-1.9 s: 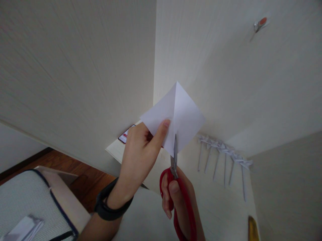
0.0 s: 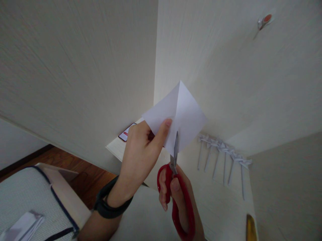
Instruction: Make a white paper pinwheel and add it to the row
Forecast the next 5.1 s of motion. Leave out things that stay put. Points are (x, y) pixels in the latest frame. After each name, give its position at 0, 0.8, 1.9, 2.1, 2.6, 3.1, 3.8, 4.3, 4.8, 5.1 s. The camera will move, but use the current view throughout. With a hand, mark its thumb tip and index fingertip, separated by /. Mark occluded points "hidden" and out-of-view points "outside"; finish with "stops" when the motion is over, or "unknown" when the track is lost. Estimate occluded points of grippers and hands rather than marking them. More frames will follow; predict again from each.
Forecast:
right hand: (169, 175)/(161, 184) (166, 169)/(157, 176) (172, 170)/(160, 178) (171, 170)/(160, 179) (172, 171)/(158, 180) (172, 171)/(161, 180) (169, 170)/(161, 180) (168, 170)/(161, 180) (176, 169)/(165, 184) (173, 168)/(164, 182)

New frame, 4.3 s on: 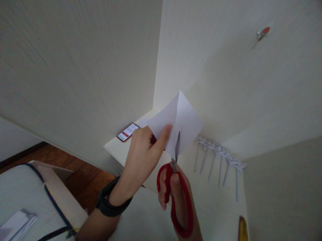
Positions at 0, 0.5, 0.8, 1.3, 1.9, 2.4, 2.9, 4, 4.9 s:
white creased paper square: (176, 123) (176, 122) (178, 123) (173, 122) (158, 127) (160, 128) (163, 128) (161, 130) (157, 137)
red-handled scissors: (174, 169) (174, 169) (176, 167) (174, 167) (162, 172) (163, 174) (165, 176) (164, 179) (161, 184)
left hand: (168, 127)/(160, 147) (168, 126)/(161, 145) (170, 127)/(165, 143) (169, 137)/(167, 145) (154, 147)/(151, 160) (155, 148)/(149, 166) (157, 149)/(152, 169) (154, 152)/(149, 173) (152, 152)/(147, 168)
right hand: (168, 171)/(160, 181) (175, 170)/(164, 184) (172, 170)/(163, 182) (170, 168)/(165, 180) (155, 170)/(156, 185) (156, 175)/(154, 187) (156, 179)/(157, 191) (152, 184)/(156, 195) (155, 182)/(154, 196)

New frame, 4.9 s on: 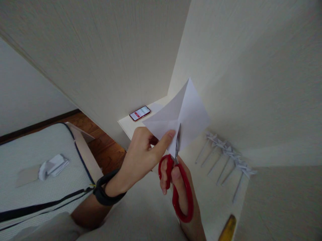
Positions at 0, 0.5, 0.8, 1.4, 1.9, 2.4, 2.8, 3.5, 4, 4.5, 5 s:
white creased paper square: (179, 119) (177, 119) (177, 118) (176, 118) (177, 120) (176, 120) (176, 120) (179, 123) (179, 123) (179, 123) (174, 125)
right hand: (172, 159)/(165, 171) (171, 161)/(161, 170) (168, 160)/(161, 169) (166, 160)/(162, 171) (164, 161)/(163, 173) (165, 163)/(163, 173) (166, 164)/(163, 174) (173, 163)/(159, 169) (167, 158)/(159, 168) (166, 159)/(157, 166) (165, 165)/(157, 169)

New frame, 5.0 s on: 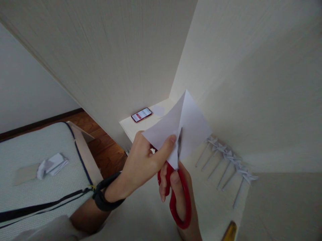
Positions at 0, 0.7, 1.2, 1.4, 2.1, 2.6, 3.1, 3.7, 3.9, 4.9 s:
white creased paper square: (179, 129) (178, 128) (179, 128) (179, 127) (175, 123) (176, 143) (174, 148) (181, 132) (183, 131) (166, 112)
red-handled scissors: (176, 170) (176, 170) (175, 170) (175, 170) (172, 171) (203, 168) (223, 159) (218, 153) (219, 154) (172, 162)
left hand: (171, 136)/(170, 144) (171, 137)/(168, 147) (170, 137)/(169, 147) (171, 137)/(168, 149) (168, 132)/(168, 139) (172, 139)/(176, 135) (172, 142)/(173, 146) (180, 150)/(176, 160) (180, 148)/(171, 164) (164, 132)/(155, 151)
right hand: (169, 168)/(159, 172) (168, 170)/(159, 173) (166, 170)/(157, 170) (165, 169)/(157, 170) (167, 177)/(162, 181) (198, 166)/(188, 175) (194, 160)/(201, 162) (192, 150)/(199, 151) (192, 149)/(200, 152) (172, 165)/(163, 172)

